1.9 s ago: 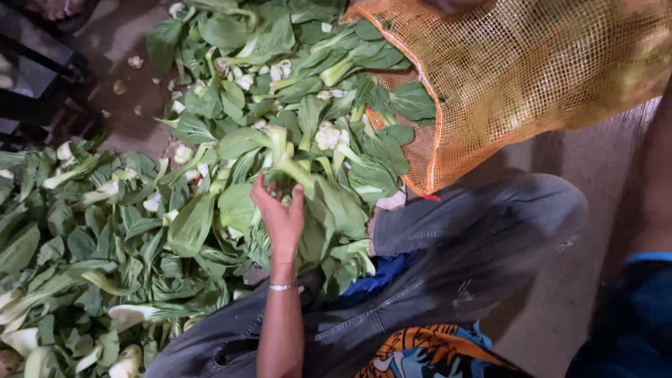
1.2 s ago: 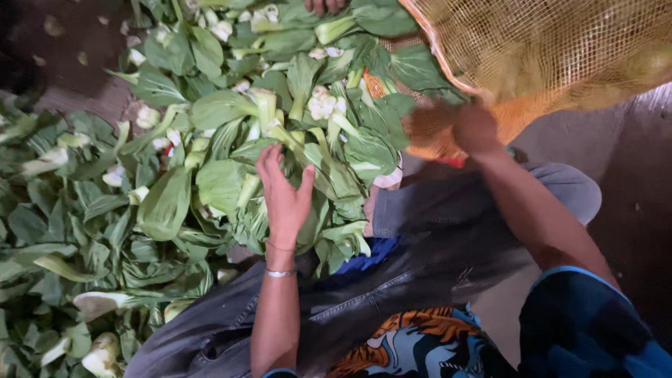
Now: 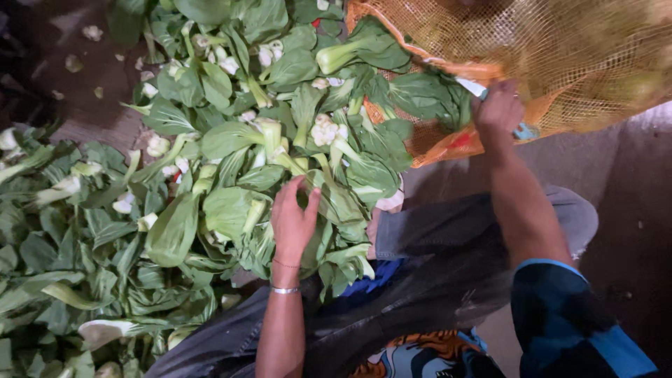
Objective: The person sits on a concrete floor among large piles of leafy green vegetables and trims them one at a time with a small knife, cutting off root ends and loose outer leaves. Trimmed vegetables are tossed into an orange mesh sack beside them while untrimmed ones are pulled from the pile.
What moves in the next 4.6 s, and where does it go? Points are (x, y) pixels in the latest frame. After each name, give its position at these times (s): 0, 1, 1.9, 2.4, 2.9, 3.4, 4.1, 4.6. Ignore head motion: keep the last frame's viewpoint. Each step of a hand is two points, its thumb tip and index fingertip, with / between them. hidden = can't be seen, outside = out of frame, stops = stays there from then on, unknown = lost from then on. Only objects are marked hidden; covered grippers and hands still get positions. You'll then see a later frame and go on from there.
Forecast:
small knife with teal handle: (483, 92) (543, 109) (380, 206) (351, 175) (311, 236) (312, 242) (350, 177) (318, 209)
orange mesh sack: (541, 63) (486, 81) stops
slender bok choy head: (446, 100) (485, 96) (334, 189) (293, 192) (309, 196) (312, 207) (313, 209) (314, 215)
left hand: (317, 192)/(302, 177) (458, 147)/(439, 119) (351, 218)/(298, 195) (305, 225)/(260, 194) (317, 234)/(272, 201) (316, 241)/(276, 217) (325, 242)/(279, 215) (241, 213)/(266, 184)
right hand: (467, 96)/(491, 80) (516, 115)/(517, 115) (352, 231)/(351, 189) (337, 194)/(343, 170) (313, 246)/(306, 197) (313, 259)/(309, 213) (350, 197)/(341, 156) (312, 238)/(302, 195)

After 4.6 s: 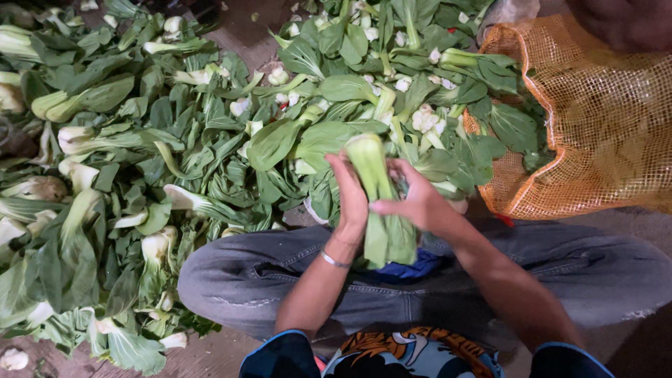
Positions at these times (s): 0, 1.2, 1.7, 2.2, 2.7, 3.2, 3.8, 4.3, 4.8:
small knife with teal handle: (400, 183) (422, 217) (434, 236) (385, 21) (516, 169) (517, 149) (577, 123) (599, 171) outside
orange mesh sack: (596, 126) (596, 126) (596, 126) (596, 126) (596, 126) (596, 126) (660, 143) outside outside
slender bok choy head: (380, 194) (389, 131) (361, 221) hidden hidden hidden hidden hidden hidden
left hand: (345, 151)/(370, 140) (397, 158)/(383, 134) (255, 147)/(247, 137) (279, 140)/(273, 136) (321, 148)/(312, 140) (353, 166)/(341, 152) (343, 165)/(333, 156) (449, 171)/(451, 159) (519, 162)/(517, 152)
right hand: (384, 204)/(389, 166) (406, 158)/(404, 172) (372, 202)/(377, 204) outside (501, 172)/(509, 169) (514, 153)/(517, 152) (559, 130)/(594, 110) (603, 186)/(620, 176) outside

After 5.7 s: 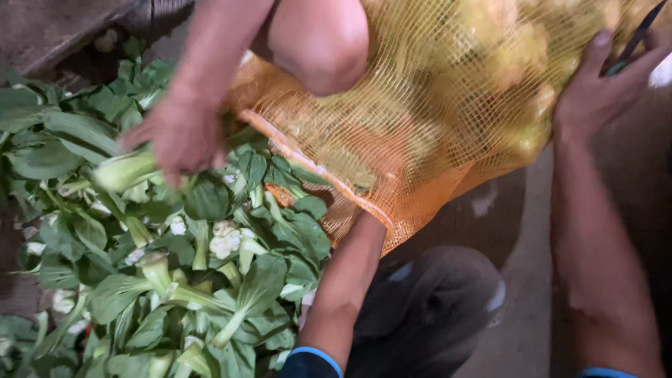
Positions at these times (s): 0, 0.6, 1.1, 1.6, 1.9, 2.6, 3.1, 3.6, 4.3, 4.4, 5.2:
small knife with teal handle: (632, 44) (646, 35) (495, 121) (381, 185) (326, 216) hidden hidden hidden (236, 329) (244, 331) (268, 352)
orange mesh sack: (441, 105) (440, 98) (397, 117) (351, 138) stops
leafy bok choy head: hidden hidden (319, 220) (300, 213) (301, 228) hidden hidden (193, 306) (202, 335) (191, 340) (171, 354)
left hand: (418, 158)/(410, 144) (409, 143)/(398, 136) (294, 199)/(287, 200) (245, 209)/(251, 203) (239, 196)/(244, 196) (317, 223)/(313, 218) (261, 248)/(245, 228) (154, 329)/(139, 318) (242, 351)/(166, 338) (227, 342)/(155, 328) (159, 369)/(117, 341)
right hand: (599, 49)/(646, 30) (613, 45)/(653, 30) unknown

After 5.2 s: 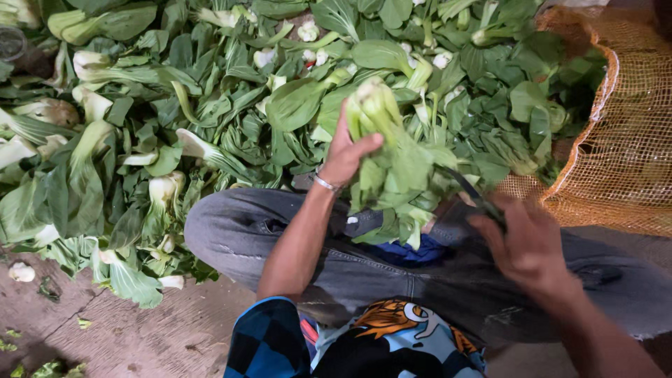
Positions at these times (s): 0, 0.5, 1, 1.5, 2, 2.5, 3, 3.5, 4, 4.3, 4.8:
small knife with teal handle: (476, 196) (424, 167) (435, 168) (465, 137) (442, 166) (440, 164) (423, 155) (402, 171) (419, 136) (436, 107) (465, 58)
leafy bok choy head: (386, 136) (400, 153) (408, 159) (414, 179) (397, 153) (395, 159) (391, 157) (364, 157) (372, 138) (370, 172) hidden
left hand: (379, 136)/(364, 94) (405, 174)/(397, 124) (406, 193)/(406, 130) (404, 211)/(417, 154) (402, 180)/(390, 124) (391, 178)/(411, 137) (396, 171)/(397, 118) (336, 117)/(349, 101) (304, 108)/(303, 100) (247, 115)/(245, 112) (291, 107)/(286, 102)
right hand: (474, 218)/(484, 194) (436, 180)/(446, 156) (443, 185)/(457, 156) (469, 156)/(486, 133) (417, 192)/(436, 157) (420, 181)/(435, 155) (408, 169)/(426, 153) (375, 189)/(389, 149) (390, 169)/(391, 155) (382, 154)/(381, 147) (443, 57)/(443, 46)

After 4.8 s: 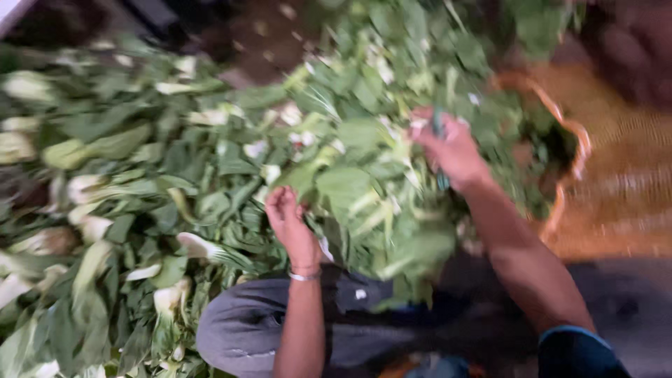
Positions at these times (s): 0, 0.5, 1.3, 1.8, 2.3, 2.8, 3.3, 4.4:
small knife with teal handle: (439, 131) (540, 182) (607, 238) (541, 358) (437, 307) (491, 252) (425, 269) (428, 255)
plump bok choy head: hidden (511, 204) (541, 215) (406, 276) (417, 236) (388, 220) (407, 235) (401, 243)
left hand: (286, 196)/(281, 190) (305, 196)/(304, 192) (403, 221)/(401, 214) (379, 207)/(431, 225) (404, 208)/(420, 196) (404, 238)/(372, 184) (425, 267)/(391, 202) (419, 265)/(384, 214)
right hand: (419, 133)/(416, 122) (523, 194)/(538, 190) (571, 242)/(568, 229) (534, 359)/(514, 337) (437, 325)/(436, 305) (497, 278)/(506, 248) (447, 284)/(452, 259) (444, 272)/(446, 248)

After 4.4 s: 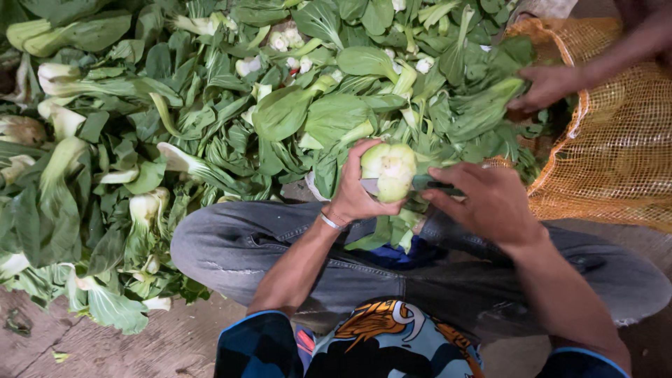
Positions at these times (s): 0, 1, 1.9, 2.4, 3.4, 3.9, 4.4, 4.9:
small knife with teal handle: (415, 183) (420, 179) (605, 163) (425, 163) outside (512, 139) (486, 150) hidden
orange mesh sack: (611, 131) (611, 131) (611, 131) (611, 131) (611, 131) (611, 131) (611, 131) (634, 186)
plump bok choy head: (388, 173) (387, 178) (508, 179) (398, 174) hidden hidden hidden hidden
left hand: (403, 199)/(376, 141) (394, 205)/(375, 145) (399, 183)/(357, 123) (398, 176)/(394, 152) (327, 135)/(322, 131) (356, 152)/(342, 135) (367, 165)/(341, 127) (364, 168)/(338, 131)
right hand: (428, 200)/(434, 177) (390, 212)/(401, 153) (481, 210)/(534, 156) (410, 181)/(411, 162) outside (492, 140)/(494, 136) (470, 140)/(474, 134) (537, 169)/(544, 159)

